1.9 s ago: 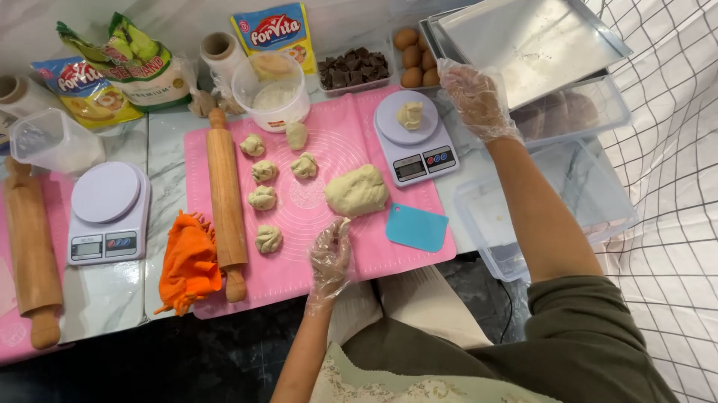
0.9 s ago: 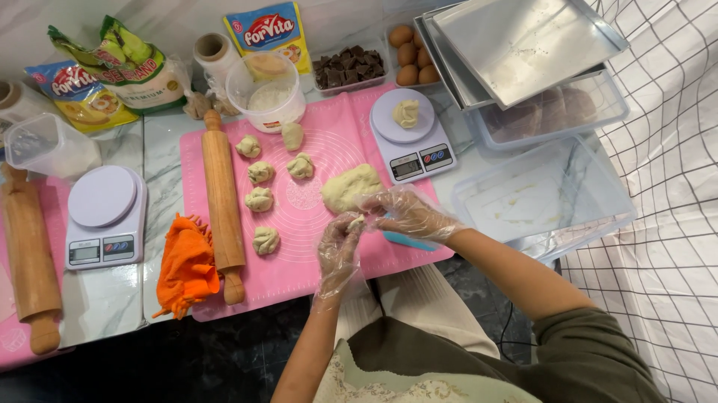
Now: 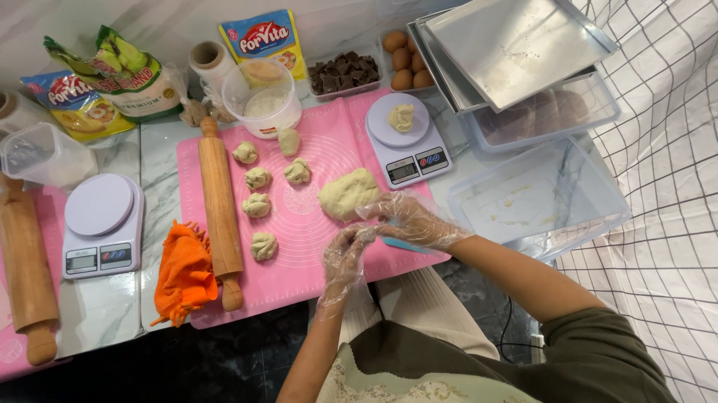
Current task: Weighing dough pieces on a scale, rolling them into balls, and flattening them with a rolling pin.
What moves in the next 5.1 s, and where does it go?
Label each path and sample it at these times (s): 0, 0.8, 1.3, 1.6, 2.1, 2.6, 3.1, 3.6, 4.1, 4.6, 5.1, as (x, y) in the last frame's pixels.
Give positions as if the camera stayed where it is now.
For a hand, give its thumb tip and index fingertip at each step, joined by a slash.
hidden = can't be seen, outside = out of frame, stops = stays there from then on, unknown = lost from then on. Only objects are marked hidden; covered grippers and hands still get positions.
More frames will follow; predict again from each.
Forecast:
small dough ball: (402, 118) (397, 115) (402, 127) (365, 134) (276, 198) (273, 199) (375, 136) (393, 155) (354, 240) (347, 240) (360, 235)
tiny dough scrap: (376, 228) (375, 233) (374, 235) (345, 240) hidden hidden hidden hidden hidden hidden hidden
left hand: (373, 233)/(369, 232) (369, 236)/(363, 230) (374, 237)/(375, 232) (332, 255)/(336, 241) (339, 245)/(335, 255) (320, 252)/(311, 249) (347, 204)/(341, 201) (322, 224)/(313, 214) (302, 249)/(302, 236) (310, 239)/(306, 232) (308, 240)/(301, 232)
right hand: (367, 232)/(366, 221) (392, 121)/(403, 102) (402, 97)/(389, 120) (346, 125)/(358, 124) (281, 212)/(275, 191) (276, 205)/(278, 201) (381, 109)/(359, 122) (385, 127)/(384, 131) (356, 253)/(346, 227) (349, 260)/(345, 246) (354, 244)/(351, 231)

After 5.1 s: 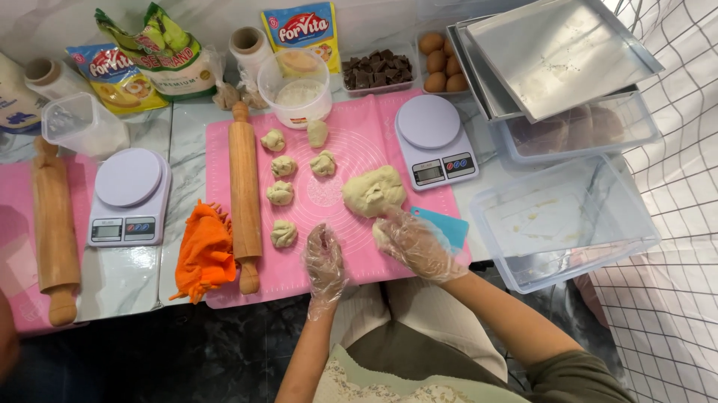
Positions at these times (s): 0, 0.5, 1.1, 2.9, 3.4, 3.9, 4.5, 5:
small dough ball: (381, 233) (380, 245) (375, 246) (325, 199) (328, 193) stops
left hand: (333, 232)/(326, 223) (333, 234)/(324, 225) (342, 238)/(330, 231) (311, 207)/(304, 199) (323, 195)/(304, 177) (327, 201)/(316, 193) (323, 194)/(319, 190) (315, 209)/(319, 198)
right hand: (374, 242)/(373, 228) (374, 257)/(379, 245) (374, 259)/(371, 249) (354, 198)/(354, 185) (372, 175)/(382, 168) (370, 133)/(377, 135) (300, 102)/(300, 100) (303, 112)/(302, 102)

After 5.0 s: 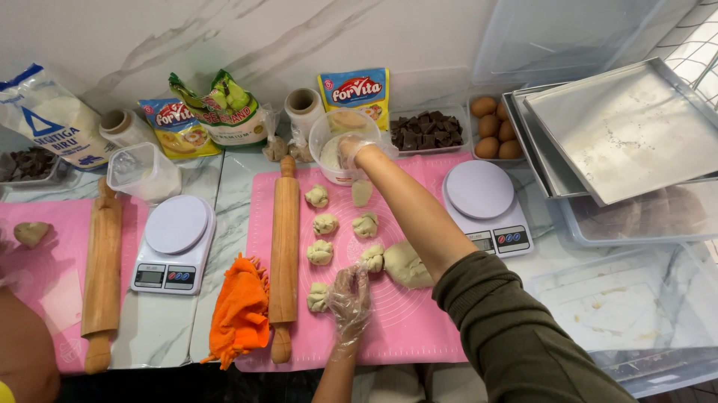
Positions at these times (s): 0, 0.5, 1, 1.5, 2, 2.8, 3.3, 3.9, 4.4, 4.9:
large dough lump: (408, 265) (408, 265) (408, 265) (408, 265) (408, 265) (415, 262) (411, 272) (430, 295) (436, 291) (436, 291)
blue dough scraper: (486, 335) (486, 335) (486, 335) (486, 335) (486, 335) (486, 335) (486, 335) (486, 335) (478, 316) (428, 299)
left hand: (356, 278)/(362, 270) (363, 271)/(362, 273) (358, 279)/(359, 274) (362, 304)/(358, 300) (359, 300)/(355, 296) (361, 304)/(360, 300) (380, 300)/(383, 291) (376, 306)/(367, 283) (420, 321)/(392, 297) (418, 326)/(393, 301)
right hand: (347, 167)/(347, 157) (339, 151)/(341, 150) (364, 158)/(359, 148) (386, 221)/(376, 212) (438, 248)/(429, 237) (420, 276)/(423, 271) (401, 298)/(410, 260) (431, 308)/(422, 276) (475, 329)/(475, 292) (423, 288)/(421, 262)

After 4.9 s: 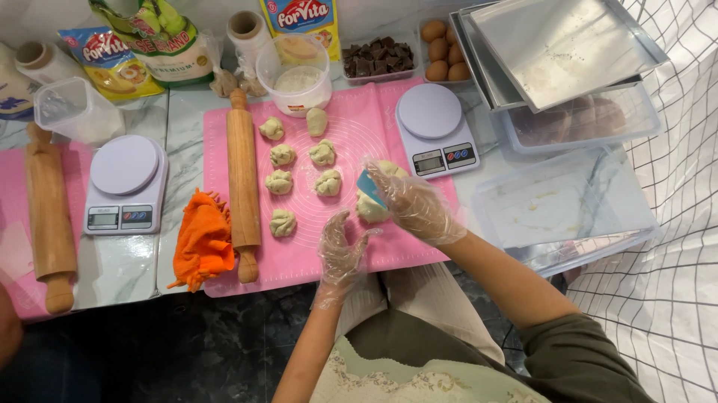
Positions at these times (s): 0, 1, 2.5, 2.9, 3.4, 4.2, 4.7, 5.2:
blue dough scraper: (371, 188) (352, 201) (391, 208) (427, 225) (437, 225) (437, 225) (437, 225) (430, 226)
small dough ball: hidden hidden (362, 217) (338, 225) (359, 220) (432, 106) (425, 101) (425, 101)
left hand: (371, 231)/(347, 211) (371, 232)/(351, 217) (381, 224)/(358, 203) (345, 216)/(343, 212) (320, 194)/(355, 192) (340, 216)/(341, 209) (333, 218)/(340, 211) (336, 221)/(344, 214)
right hand: (371, 191)/(368, 167) (359, 208)/(366, 204) (389, 208)/(382, 183) (425, 213)/(418, 205) (360, 238)/(354, 213) (427, 97)/(427, 95) (435, 113)/(430, 102) (433, 247)/(436, 213)

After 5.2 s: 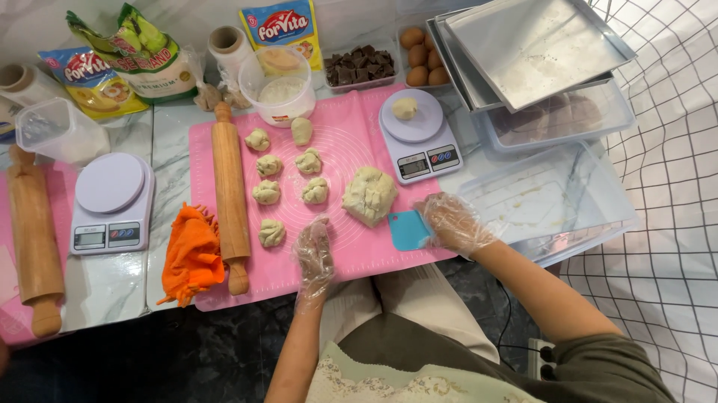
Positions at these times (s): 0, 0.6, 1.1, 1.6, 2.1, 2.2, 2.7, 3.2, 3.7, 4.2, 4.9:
blue dough scraper: (413, 229) (419, 165) (417, 227) stops
left hand: (322, 229)/(330, 222) (334, 223)/(330, 215) (340, 220)/(337, 210) (333, 222)/(332, 217) (335, 222)/(334, 217) (336, 221)/(334, 217) (335, 222)/(333, 219) (334, 222)/(334, 217) stops
right hand: (421, 250)/(422, 216) (438, 170)/(441, 165) (406, 206)/(403, 195) (372, 199)/(373, 196) (375, 206)/(377, 202) (380, 194)/(380, 191) (411, 101)/(412, 97) (432, 138)/(435, 133) (418, 247)/(424, 208) (427, 124)/(430, 120) (433, 90)/(415, 97)

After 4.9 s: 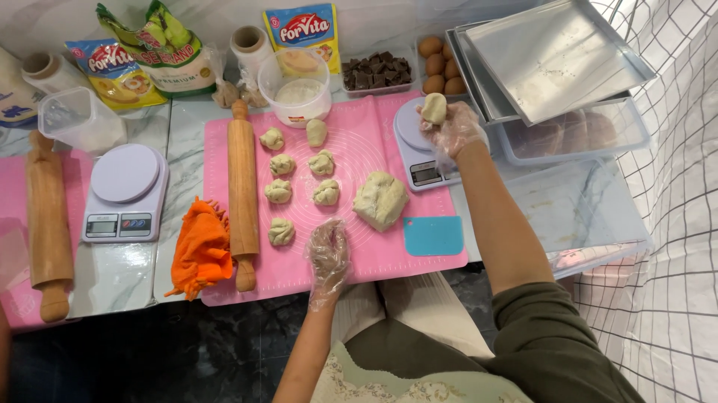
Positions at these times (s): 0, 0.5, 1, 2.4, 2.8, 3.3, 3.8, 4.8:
small dough ball: (433, 110) (431, 116) (415, 121) (400, 144) (354, 173) (353, 182) (329, 212) (331, 230)
left hand: (341, 225)/(340, 223) (340, 227)/(340, 223) (340, 225)/(340, 223) (339, 225)/(338, 221) (334, 227)/(334, 222) (333, 228)/(333, 223) (313, 244)/(297, 234) (359, 244)/(361, 233)
right hand: (451, 101)/(432, 107) (419, 109)/(423, 104) (429, 98)/(415, 109) (399, 124)/(397, 132) (348, 171)/(343, 156) (347, 186)/(347, 167) (330, 221)/(327, 204) (427, 227)/(425, 218)

